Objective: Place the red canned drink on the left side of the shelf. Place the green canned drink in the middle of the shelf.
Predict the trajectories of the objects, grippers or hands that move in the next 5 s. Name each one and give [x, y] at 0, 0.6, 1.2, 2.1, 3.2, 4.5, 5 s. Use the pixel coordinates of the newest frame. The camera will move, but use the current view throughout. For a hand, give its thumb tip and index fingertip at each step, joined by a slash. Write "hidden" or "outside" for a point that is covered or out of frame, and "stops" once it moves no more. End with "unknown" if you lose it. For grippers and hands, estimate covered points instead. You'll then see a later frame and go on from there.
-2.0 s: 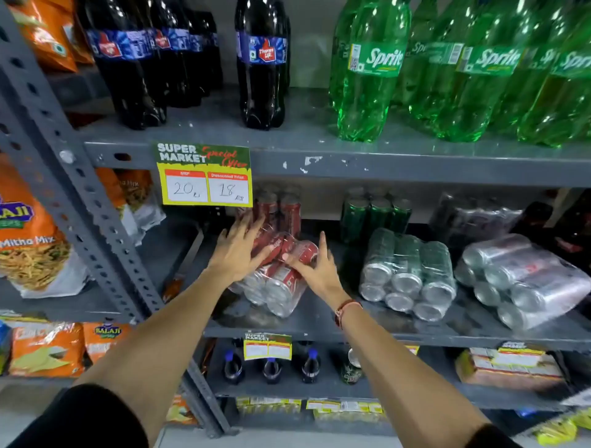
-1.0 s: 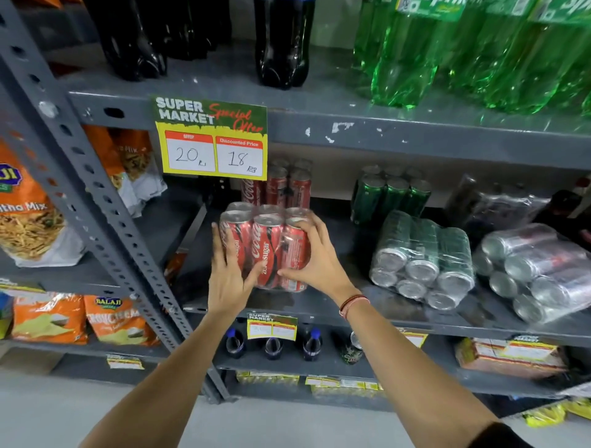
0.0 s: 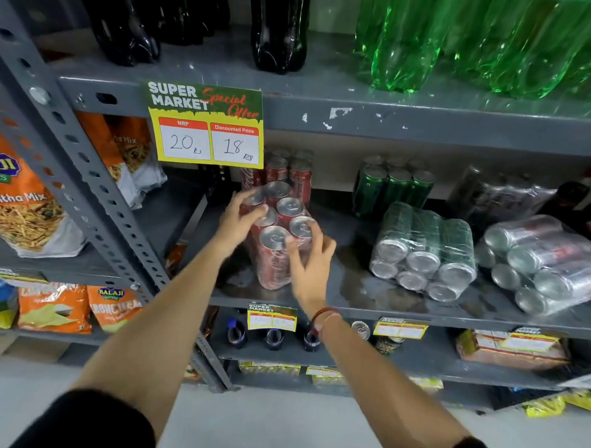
six-pack of red Coca-Cola cans: [276, 234] [266, 233] stops
six-pack of green cans: [424, 251] [424, 251] [424, 251] [424, 251] [422, 241] [435, 237] [438, 241]
left hand: [270, 206]/[260, 190] [305, 249]/[248, 229] [263, 248]/[239, 199] [389, 239]/[367, 191] [425, 286]/[394, 221] [393, 219]/[390, 222] [460, 243]/[421, 213]
right hand: [289, 240]/[305, 222] [263, 195]/[272, 179] [267, 215]/[289, 196] [425, 220]/[467, 206] [422, 268]/[455, 230] [443, 267]/[439, 247] [458, 206]/[460, 192]

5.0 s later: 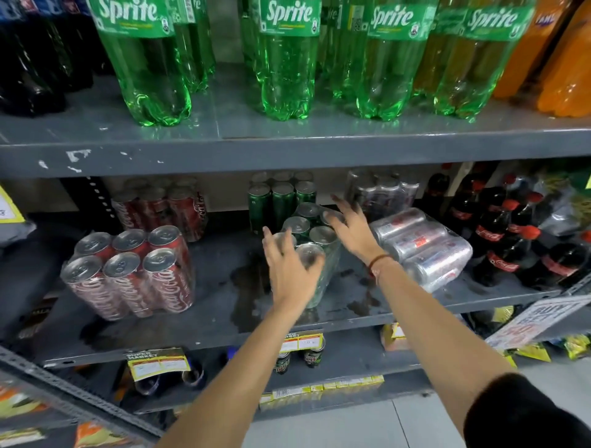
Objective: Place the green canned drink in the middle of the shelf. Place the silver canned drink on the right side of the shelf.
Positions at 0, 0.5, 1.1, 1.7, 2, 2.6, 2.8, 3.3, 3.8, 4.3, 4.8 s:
six-pack of green cans: [307, 251] [290, 258] [293, 259] [279, 255] stops
six-pack of silver cans: [420, 249] [420, 249] [420, 249] [410, 257] [407, 255] [395, 255] [394, 248] [396, 248] [409, 248] [405, 242] [407, 243]
left hand: [321, 251]/[287, 227] [285, 272]/[273, 223] [307, 256]/[289, 208] [430, 264]/[407, 214] [434, 272]/[404, 216] [430, 293]/[372, 245] [420, 288]/[368, 245] [419, 230]/[365, 229] [404, 217]/[399, 218] [446, 261]/[394, 224] [406, 256]/[389, 204]
right hand: [324, 214]/[329, 200] [306, 239]/[319, 222] [363, 233]/[384, 215] [430, 241]/[459, 240] [432, 244]/[451, 242] [421, 255]/[435, 232] [414, 260]/[426, 241] [443, 226]/[438, 218] [431, 256]/[446, 240] [420, 221]/[422, 206] [420, 251]/[433, 211]

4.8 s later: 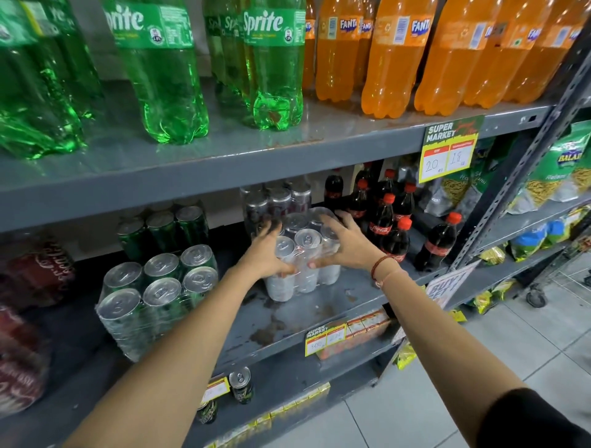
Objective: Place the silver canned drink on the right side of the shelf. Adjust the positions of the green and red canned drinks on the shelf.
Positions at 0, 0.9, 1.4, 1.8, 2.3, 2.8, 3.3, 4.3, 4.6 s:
six-pack of red Coca-Cola cans: [20, 360] [20, 360] [20, 360] [20, 360] [20, 360] [20, 360] [20, 360] [20, 360] outside
six-pack of green cans: [159, 297] [159, 297] [159, 297] [159, 297] [169, 305] [172, 310] [173, 331] [155, 336] [155, 336]
six-pack of silver cans: [301, 255] [314, 274] [315, 277] [320, 275] stops
left hand: [299, 270]/[277, 217] [316, 302]/[289, 239] [318, 305]/[291, 242] [280, 298]/[248, 230] [168, 340]/[140, 257] [158, 348]/[141, 265] [158, 370]/[145, 281] outside outside
right hand: [310, 263]/[320, 217] [338, 289]/[329, 235] [340, 292]/[331, 238] [309, 287]/[307, 225] [183, 331]/[172, 256] [193, 328]/[174, 260] [201, 351]/[181, 277] [14, 370]/[31, 278] outside

